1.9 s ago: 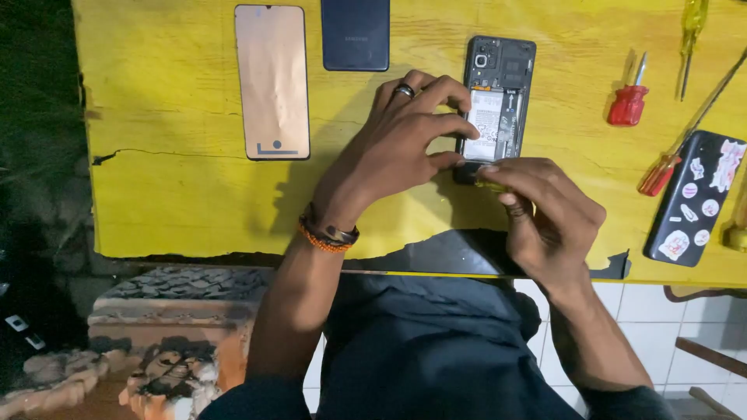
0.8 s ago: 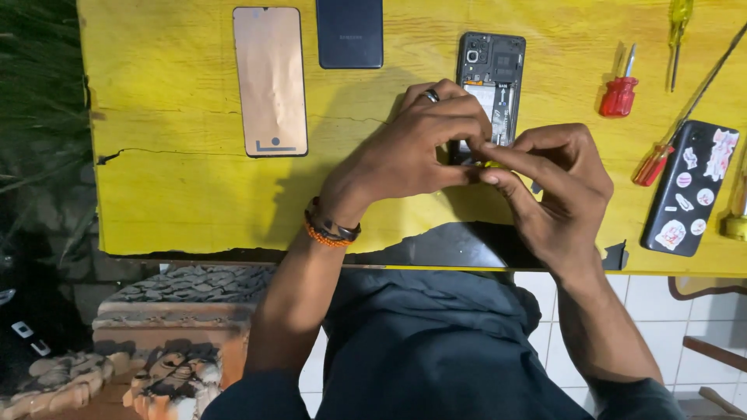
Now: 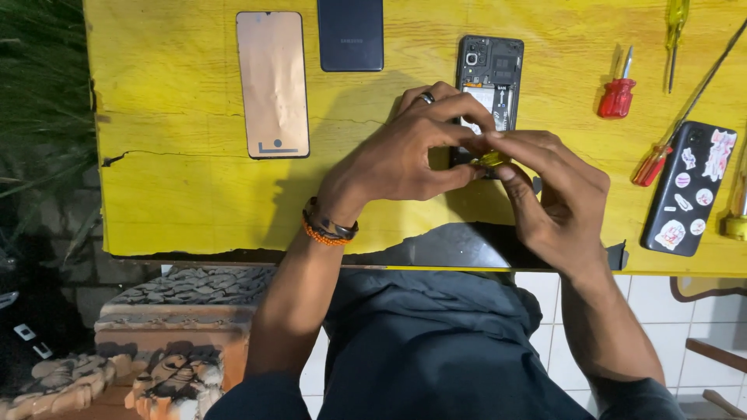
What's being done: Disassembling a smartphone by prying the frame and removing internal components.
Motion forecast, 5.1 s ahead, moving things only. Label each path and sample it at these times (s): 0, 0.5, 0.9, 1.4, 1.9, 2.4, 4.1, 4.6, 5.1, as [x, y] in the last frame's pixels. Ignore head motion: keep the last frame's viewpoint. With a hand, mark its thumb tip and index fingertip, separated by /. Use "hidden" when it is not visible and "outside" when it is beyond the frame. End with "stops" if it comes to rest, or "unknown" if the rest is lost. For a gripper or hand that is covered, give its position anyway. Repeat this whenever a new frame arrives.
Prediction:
small yellow-handled screwdriver: [488, 160] [485, 159] [484, 159] [490, 159] [494, 159] [491, 162] [483, 162] [478, 159] [472, 158]
left hand: [478, 173]/[491, 171] [483, 176]/[484, 174] [476, 173]/[493, 167] [477, 169]/[485, 168] [487, 174]/[483, 168] [489, 178]/[481, 167] [485, 181]/[477, 171] [482, 180]/[471, 162] [482, 178]/[466, 159]

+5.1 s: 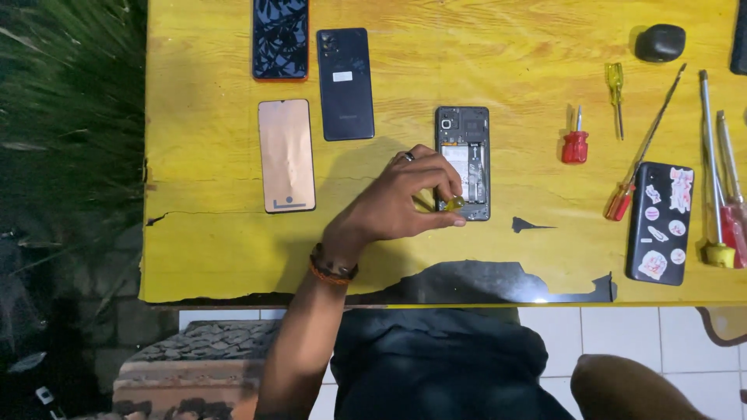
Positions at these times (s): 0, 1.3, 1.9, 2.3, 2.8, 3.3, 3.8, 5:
small yellow-handled screwdriver: [453, 204] [459, 206] [458, 206] [463, 203] [528, 192] [536, 189] [544, 186] [544, 186]
small dark metal stick: hidden hidden hidden hidden [445, 200] [443, 173] [461, 204] [467, 206]
left hand: [462, 220]/[446, 205] [459, 220]/[459, 208] [462, 220]/[452, 208] [450, 223]/[447, 212] [450, 209]/[453, 202] [452, 185]/[450, 175] [462, 210]/[459, 199] [458, 204]/[465, 197]
right hand: [613, 361]/[653, 351] [461, 205]/[454, 186] [466, 209]/[450, 184] [473, 204]/[462, 176] [535, 190]/[546, 164] [556, 178]/[563, 159] [458, 220]/[462, 208] [540, 217]/[548, 203]

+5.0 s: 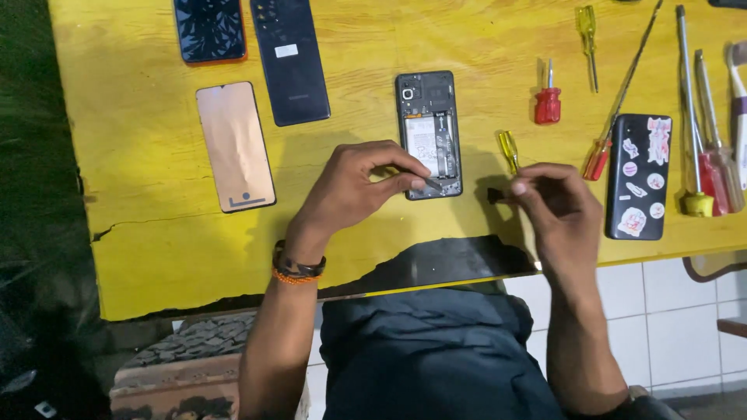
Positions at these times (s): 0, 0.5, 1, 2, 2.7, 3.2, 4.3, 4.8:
small dark metal stick: [433, 184] [447, 181] [433, 170] [433, 170] [449, 188] [458, 182] [452, 191] [454, 189]
left hand: [424, 184]/[431, 175] [428, 185]/[435, 176] [421, 171]/[427, 162] [427, 176]/[430, 168] [410, 158]/[418, 149] stops
right hand: [514, 186]/[522, 170] [461, 197]/[466, 181] [483, 142]/[485, 140] [434, 175]/[430, 170] [459, 195]/[455, 190] [476, 187]/[470, 180] [465, 196]/[463, 193] [465, 198]/[464, 191]

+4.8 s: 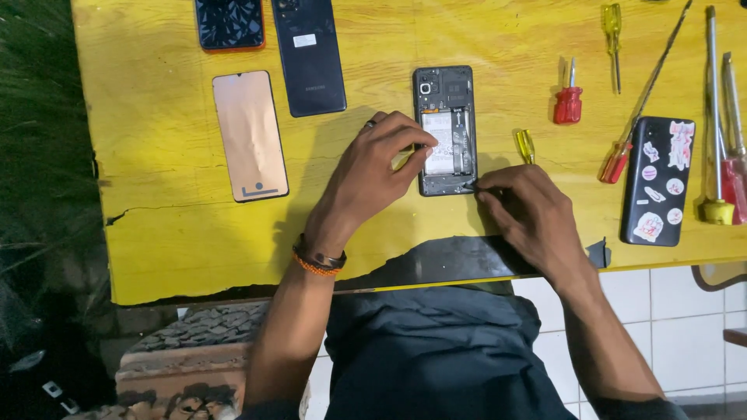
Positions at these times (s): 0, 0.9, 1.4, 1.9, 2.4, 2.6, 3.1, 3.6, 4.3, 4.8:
small dark metal stick: [470, 186] [477, 190] [485, 187] [495, 179] [515, 173] [518, 175] [517, 176] [469, 178] [445, 179] [446, 193]
left hand: [425, 151]/[437, 147] [476, 198]/[479, 185] [486, 202]/[488, 187] [496, 189]/[494, 182] [506, 142]/[501, 144] [510, 49]/[504, 53] [502, 4]/[501, 14] [425, 60]/[428, 61] [424, 104]/[425, 86] [432, 201]/[436, 184]
right hand: [482, 194]/[481, 188] [483, 195]/[497, 192] [494, 196]/[507, 193] [498, 191]/[516, 188] [519, 182]/[534, 186] [522, 188]/[537, 191] [518, 189]/[533, 187] [481, 191]/[486, 182] [460, 188]/[459, 181] [456, 197]/[458, 195]

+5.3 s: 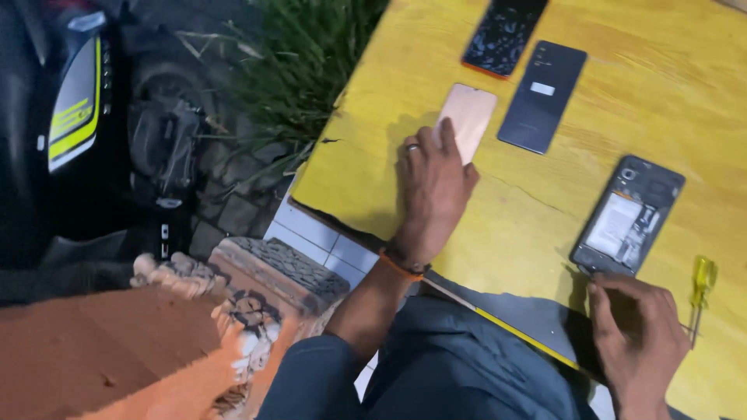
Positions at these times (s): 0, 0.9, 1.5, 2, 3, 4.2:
opened smartphone with exposed battery: [627, 218] [627, 218] [627, 218] [627, 218] [627, 218] [640, 211]
copper-backed phone display panel: [462, 129] [406, 120] [404, 109] [417, 108] [416, 111] [416, 114]
small dark metal stick: [582, 273] [605, 291] [598, 292] [597, 292] [598, 292] hidden
left hand: [471, 166]/[444, 120] [424, 151]/[385, 119] [394, 123]/[382, 103] [404, 116]/[388, 100] [434, 139]/[388, 106] [682, 285]/[643, 187]
right hand: [596, 286]/[601, 283] [603, 303]/[606, 300] [603, 303]/[603, 298] [598, 304]/[600, 303] [607, 307]/[602, 301] [608, 316]/[616, 307]

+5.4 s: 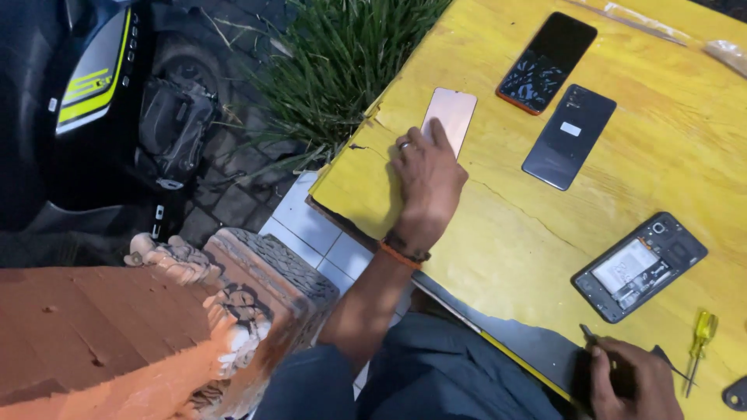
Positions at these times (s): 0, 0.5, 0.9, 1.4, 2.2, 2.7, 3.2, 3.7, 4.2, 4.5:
copper-backed phone display panel: [445, 132] [419, 117] [441, 121] [437, 112] [449, 143] stops
small dark metal stick: [587, 334] [589, 332] [591, 333] [594, 334] [643, 325] [637, 299] [588, 281] [595, 279] [611, 296] [633, 312]
left hand: [450, 170]/[431, 123] [408, 131]/[407, 119] [436, 144]/[431, 121] [427, 140]/[422, 117] [522, 229]/[536, 202] [578, 309]/[604, 277] [625, 225]/[650, 219] [627, 202]/[652, 209] stops
right hand: [600, 349]/[600, 340] [596, 347]/[593, 347] [600, 351]/[602, 342] [610, 347]/[609, 346] [649, 342]/[659, 342] [648, 315]/[660, 314] [602, 294]/[600, 294] [605, 295]/[604, 292] [621, 312]/[621, 310] [636, 322]/[637, 323]

